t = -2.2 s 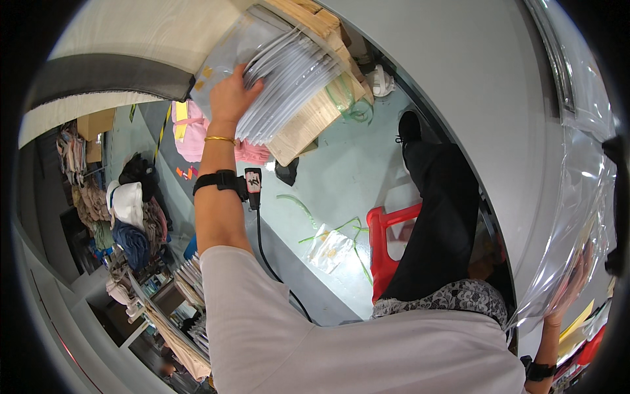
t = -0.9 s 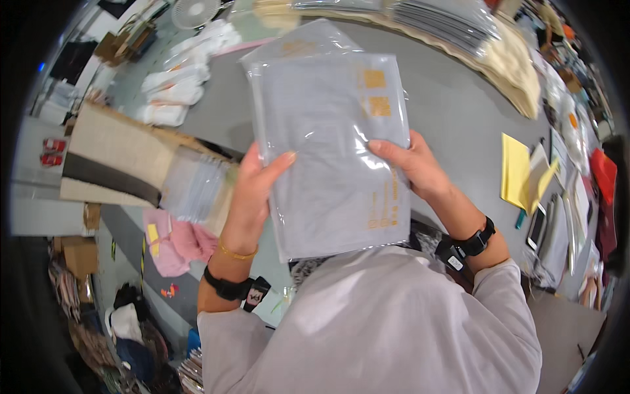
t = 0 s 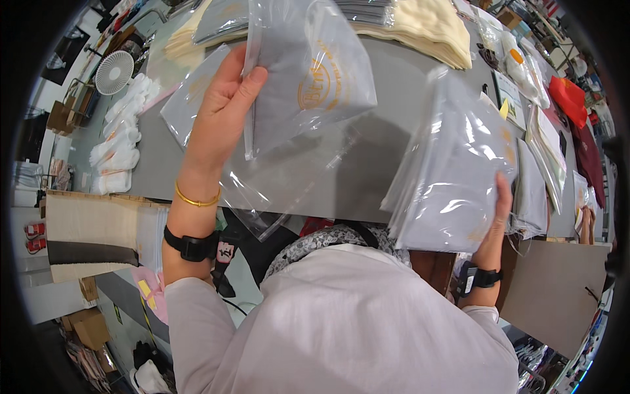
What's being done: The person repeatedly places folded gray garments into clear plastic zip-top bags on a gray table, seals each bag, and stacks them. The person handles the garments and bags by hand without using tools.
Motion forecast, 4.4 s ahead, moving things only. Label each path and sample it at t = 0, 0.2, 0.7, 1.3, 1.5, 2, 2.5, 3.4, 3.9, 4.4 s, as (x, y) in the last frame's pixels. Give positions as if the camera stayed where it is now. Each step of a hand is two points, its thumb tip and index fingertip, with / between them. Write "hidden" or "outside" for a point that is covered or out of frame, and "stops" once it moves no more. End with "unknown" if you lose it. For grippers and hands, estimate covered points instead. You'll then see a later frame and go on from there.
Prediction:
stack of packaged gray garments: (455, 167) (482, 139) (378, 206) (365, 169) (363, 164) (333, 217) (381, 178) (361, 209) (348, 207) (339, 179)
single packaged gray garment: (307, 74) (319, 111) (349, 91) (365, 169) (365, 164) hidden hidden hidden hidden hidden
large clear plastic bag: (266, 172) (266, 172) (266, 172) (266, 172) (266, 172) (266, 172) (266, 172) (238, 163) (233, 170) (240, 151)
left hand: (259, 74)/(273, 47) (263, 80)/(270, 55) (220, 49)/(231, 26) (324, 154)/(327, 146) (327, 145)/(327, 142) (328, 161)/(317, 118) (295, 193)/(281, 156) (276, 183)/(271, 181) (267, 173)/(263, 163) (250, 198)/(246, 203)
right hand: (499, 172)/(474, 157) (529, 160)/(506, 133) (410, 139)/(396, 139) (392, 154)/(386, 158) (390, 154)/(386, 153) (401, 201)/(404, 193) (413, 178)/(408, 162) (392, 198)/(379, 187) (369, 188)/(362, 185) (370, 165)/(353, 169)

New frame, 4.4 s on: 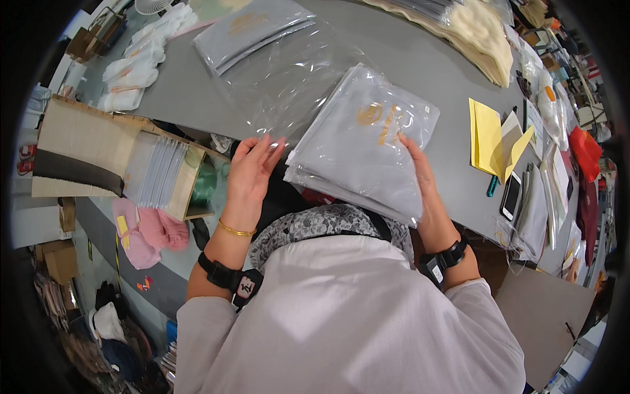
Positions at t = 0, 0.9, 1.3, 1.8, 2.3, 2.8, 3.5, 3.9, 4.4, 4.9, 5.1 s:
stack of packaged gray garments: (364, 143) (365, 113) (329, 122) (326, 122) (322, 121) (305, 108) (283, 74) (287, 77) (288, 75) (290, 79) (290, 81)
left hand: (268, 137)/(262, 142) (287, 119)/(286, 127) (268, 155)/(281, 159) (341, 183)/(344, 165) (353, 196)/(344, 166) (346, 202)/(338, 162) (335, 194)/(333, 158) (325, 174)/(307, 134) (316, 171)/(311, 136) (313, 171)/(309, 137) (313, 179)/(313, 148)
right hand: (400, 137)/(381, 138) (305, 138)/(297, 109) (345, 178)/(324, 123) (349, 147)/(328, 121) (339, 144)/(316, 120) (330, 129)/(302, 112) (292, 103)/(280, 77) (320, 101)/(319, 99) (314, 91)/(312, 98) (310, 90)/(313, 104) (313, 104)/(320, 124)

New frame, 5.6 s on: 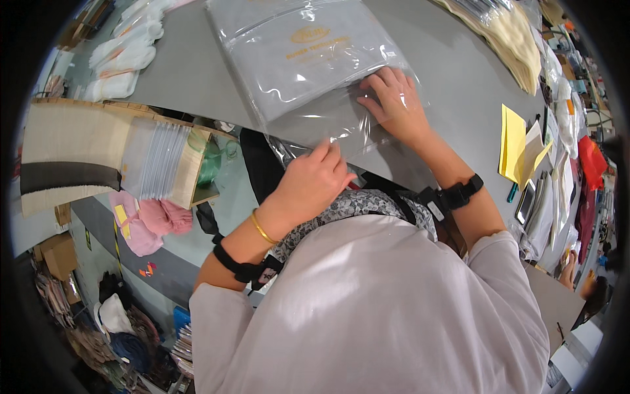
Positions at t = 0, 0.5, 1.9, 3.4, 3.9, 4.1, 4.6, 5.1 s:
stack of packaged gray garments: (313, 54) (316, 50) (313, 66) outside outside outside stops
large clear plastic bag: (315, 64) (330, 82) (304, 43) outside outside outside stops
stack of packaged gray garments: (256, 10) hidden outside hidden outside outside hidden hidden
left hand: (343, 174)/(339, 159) (330, 103)/(353, 76) (236, 110)/(245, 118) outside (118, 129)/(118, 125) (141, 192)/(139, 190) (158, 163)/(143, 156) (150, 159)/(143, 157)
right hand: (362, 103)/(366, 87) (385, 159)/(378, 155) (400, 69)/(402, 71) unknown

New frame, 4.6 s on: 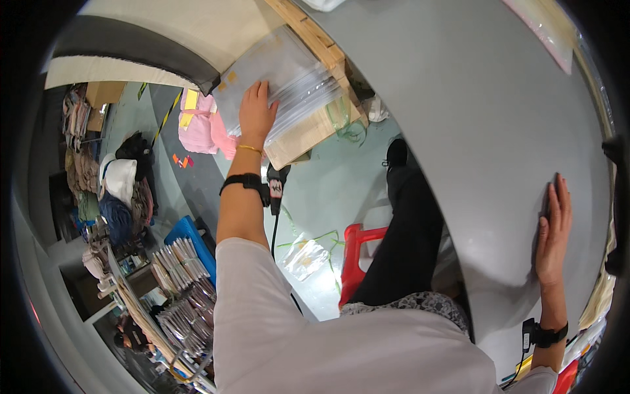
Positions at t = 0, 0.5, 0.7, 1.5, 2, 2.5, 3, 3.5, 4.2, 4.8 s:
stack of packaged gray garments: (266, 79) (267, 68) (267, 70) (262, 70) (216, 124) (523, 277) (512, 268) (512, 268) (515, 272) (520, 278)
single packaged gray garment: hidden hidden hidden hidden (216, 124) (522, 272) (515, 266) (561, 337) (517, 278) (522, 283)
left hand: (277, 99)/(265, 79) (271, 87)/(263, 78) (271, 86)/(263, 78) (275, 97)/(267, 79) (168, 133)/(176, 115) (505, 252)/(511, 223) (507, 235)/(500, 219) (592, 300)/(597, 305) (495, 266)/(514, 233) (500, 274)/(525, 246)
right hand: (546, 211)/(553, 181) (555, 221)/(560, 192) (558, 222)/(562, 192) (555, 223)/(560, 194) (490, 221)/(509, 177) (538, 302)/(539, 265) (531, 281)/(543, 279) (576, 338)/(579, 341) (532, 290)/(531, 275) (538, 292)/(533, 276)

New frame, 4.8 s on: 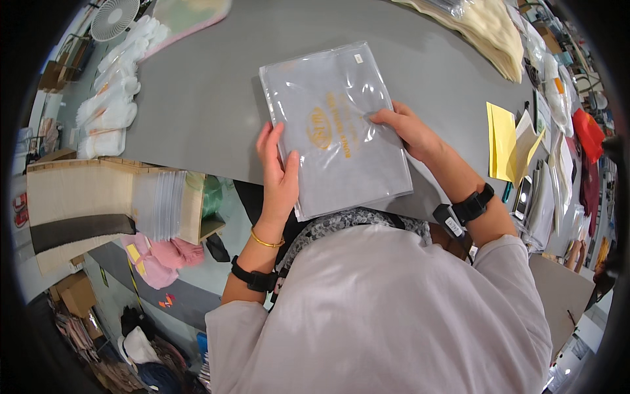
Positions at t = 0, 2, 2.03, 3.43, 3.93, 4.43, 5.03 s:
stack of packaged gray garments: (337, 130) (391, 123) (389, 121) (333, 101) (333, 92) (326, 73) (330, 90)
single packaged gray garment: (337, 130) (392, 123) (390, 122) (333, 101) (336, 90) (330, 71) (332, 89)
large clear plastic bag: hidden (213, 19) (226, 29) (237, 68) (252, 59) (243, 54) (269, 58)
left hand: (292, 151)/(276, 120) (197, 28)/(196, 26) (203, 34)/(203, 31) (237, 133)/(235, 133) (258, 121)/(256, 126) (264, 109)/(255, 113) (257, 122)/(249, 128)
right hand: (370, 115)/(363, 114) (422, 126)/(421, 115) (422, 124)/(421, 112) (373, 86)/(361, 89) (356, 99)/(373, 68) (288, 112)/(262, 96) (359, 33)/(358, 22)

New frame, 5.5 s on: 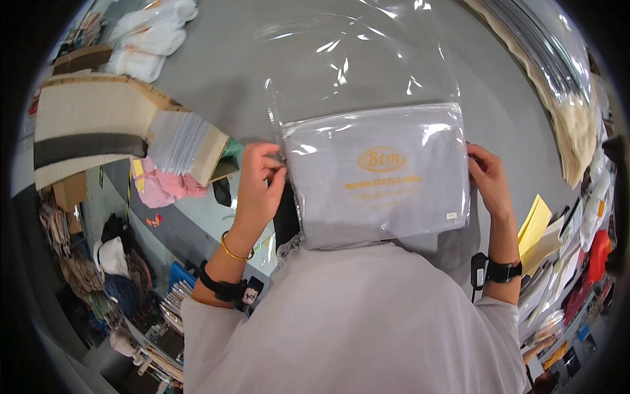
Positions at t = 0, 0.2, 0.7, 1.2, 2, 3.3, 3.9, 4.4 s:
stack of packaged gray garments: (376, 175) (376, 173) (380, 182) (385, 181) (387, 156) (316, 20) stops
single packaged gray garment: (376, 175) (374, 174) (378, 181) (384, 157) (384, 130) outside hidden hidden
large clear plastic bag: (364, 98) (363, 105) (378, 105) (384, 118) (375, 105) (360, 105) stops
left hand: (280, 170)/(278, 151) (281, 173)/(280, 166) (288, 209)/(290, 206) (254, 217)/(271, 212) (375, 260)/(382, 228) (185, 134)/(174, 127) (186, 128)/(174, 121) (188, 130)/(175, 120)
right hand: (466, 158)/(458, 149) (462, 153)/(455, 149) (464, 215)/(466, 206) (386, 219)/(394, 196) (395, 182)/(382, 154) (466, 191)/(469, 164) (483, 203)/(497, 181) (485, 205)/(499, 183)

